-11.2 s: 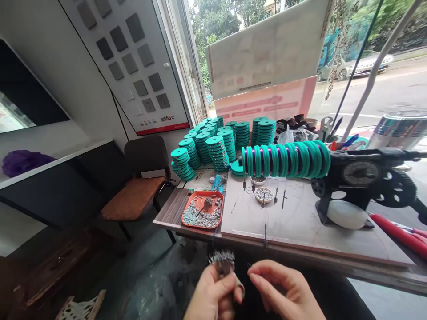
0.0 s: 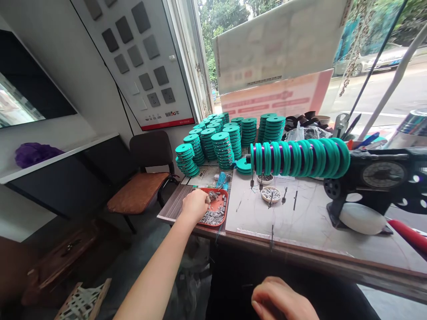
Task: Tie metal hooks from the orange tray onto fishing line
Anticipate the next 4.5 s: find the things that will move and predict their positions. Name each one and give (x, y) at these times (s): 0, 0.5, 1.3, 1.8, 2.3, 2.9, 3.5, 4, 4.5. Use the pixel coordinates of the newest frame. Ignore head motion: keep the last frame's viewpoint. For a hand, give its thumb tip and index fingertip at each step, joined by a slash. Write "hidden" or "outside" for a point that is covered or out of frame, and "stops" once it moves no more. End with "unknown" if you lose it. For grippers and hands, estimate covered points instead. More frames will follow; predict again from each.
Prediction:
bunch of metal hooks: (208, 199) (212, 195) (241, 267) (245, 276) outside (281, 288) (210, 188) (197, 189) (225, 251)
thin fishing line: hidden hidden (267, 261) (289, 264) (293, 276) (300, 273) hidden hidden (255, 260)
left hand: (211, 203)/(207, 202) (212, 196)/(209, 195) (253, 282)/(254, 271) (251, 289)/(251, 283) outside (279, 290)/(279, 292) (215, 189)/(211, 191) (201, 200)/(201, 201) (237, 257)/(233, 257)

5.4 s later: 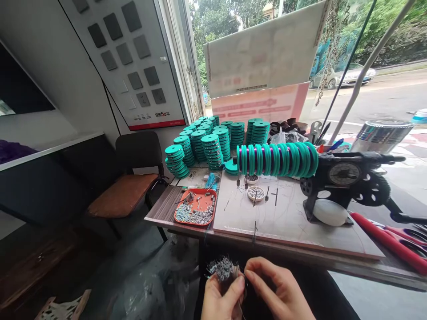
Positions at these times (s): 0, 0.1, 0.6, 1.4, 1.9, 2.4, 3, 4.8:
bunch of metal hooks: (223, 269) (222, 270) (217, 271) (217, 271) (219, 282) (228, 269) (215, 259) (224, 286)
thin fishing line: (244, 274) (243, 274) (241, 279) (245, 275) (243, 280) (232, 302) (225, 298) (234, 296)
left hand: (244, 275)/(239, 276) (243, 275)/(238, 276) (236, 273)/(233, 277) (236, 272)/(233, 277) (240, 277)/(235, 280) (232, 277)/(224, 297) (202, 264)/(198, 275) (230, 287)/(230, 289)
right hand: (245, 272)/(246, 283) (249, 275)/(247, 282) (252, 288)/(245, 290) (256, 282)/(249, 282) (250, 285)/(246, 275) (238, 302)/outside (242, 297)/outside (246, 297)/(238, 302)

